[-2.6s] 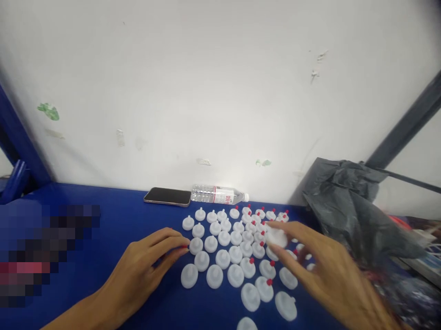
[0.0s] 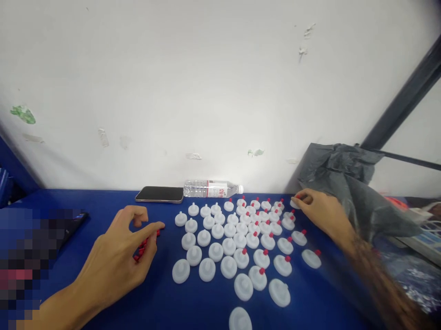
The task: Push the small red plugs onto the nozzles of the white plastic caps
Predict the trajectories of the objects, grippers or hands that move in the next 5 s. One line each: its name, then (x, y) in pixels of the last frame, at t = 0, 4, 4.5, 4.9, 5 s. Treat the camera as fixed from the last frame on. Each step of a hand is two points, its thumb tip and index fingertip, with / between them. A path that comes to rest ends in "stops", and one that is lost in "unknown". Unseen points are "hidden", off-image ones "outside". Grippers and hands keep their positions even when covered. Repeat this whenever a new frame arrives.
white plastic cap: (296, 203) (293, 217) stops
white plastic cap: hidden (198, 274) (212, 241) (299, 195) (303, 199)
small red plug: (300, 196) (298, 210) stops
small red plug: hidden (182, 271) (198, 241) (292, 188) (294, 192)
left hand: (152, 231)/(162, 226) (174, 272)/(190, 292) unknown
right hand: (295, 199)/(296, 202) (200, 295)/(202, 309) (222, 254)/(202, 260) (294, 195)/(289, 185) (300, 199)/(295, 190)

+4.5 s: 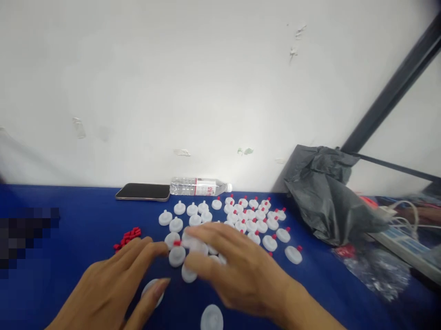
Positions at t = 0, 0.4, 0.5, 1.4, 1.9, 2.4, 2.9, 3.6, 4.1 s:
white plastic cap: (194, 243) (284, 195) (289, 199) (293, 237) stops
small red plug: (177, 244) (279, 187) (281, 191) (298, 232) stops
right hand: (205, 256)/(183, 263) (281, 194)/(277, 185) (286, 199)/(281, 190) (284, 212)/(289, 216) (232, 233)/(224, 233) (232, 231)/(221, 227) (227, 234)/(224, 231) (228, 235)/(219, 233) (228, 236)/(218, 234)

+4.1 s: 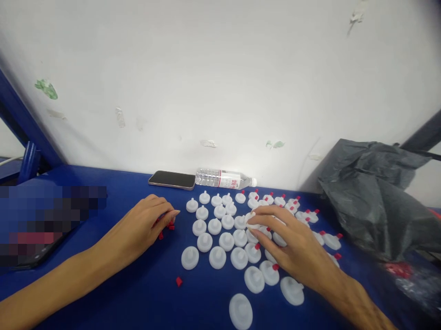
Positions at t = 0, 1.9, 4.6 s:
white plastic cap: (253, 221) (221, 271) (254, 222)
left hand: (176, 210)/(171, 226) (203, 268)/(205, 279) (179, 252)/(185, 263)
right hand: (257, 229)/(248, 226) (220, 287)/(210, 265) (264, 226)/(258, 230)

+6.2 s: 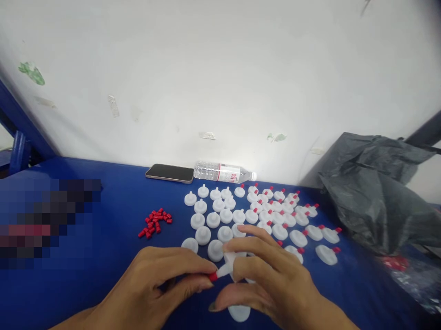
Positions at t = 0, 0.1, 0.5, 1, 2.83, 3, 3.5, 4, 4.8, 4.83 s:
white plastic cap: (231, 266) (231, 261) (223, 273) (269, 219) hidden hidden hidden hidden hidden hidden
white plastic cap: (253, 272) (253, 272) (253, 272) (253, 272) (226, 277) (227, 277) (230, 280) (237, 277) (245, 273) (246, 272)
small red plug: hidden hidden (205, 272) (256, 218) hidden hidden hidden hidden hidden hidden
small red plug: hidden hidden hidden hidden hidden hidden (209, 279) (207, 284) (253, 269) (254, 267)
right hand: (218, 303)/(230, 279) (224, 286)/(226, 276) (223, 281)/(212, 282) (262, 220)/(254, 218) (213, 297)/(219, 269) (212, 304)/(221, 274) (217, 309)/(221, 281) unknown

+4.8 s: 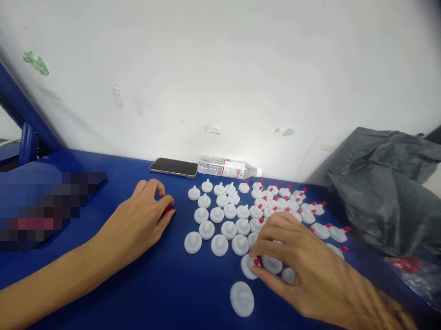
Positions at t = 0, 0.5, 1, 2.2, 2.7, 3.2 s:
white plastic cap: (242, 299) (253, 297) (252, 286) (235, 274) (230, 305) (273, 193)
right hand: (254, 261)/(252, 264) (242, 292)/(245, 301) (258, 301)/(244, 280) (224, 290)/(219, 259) outside/(208, 281) (260, 194)/(260, 194)

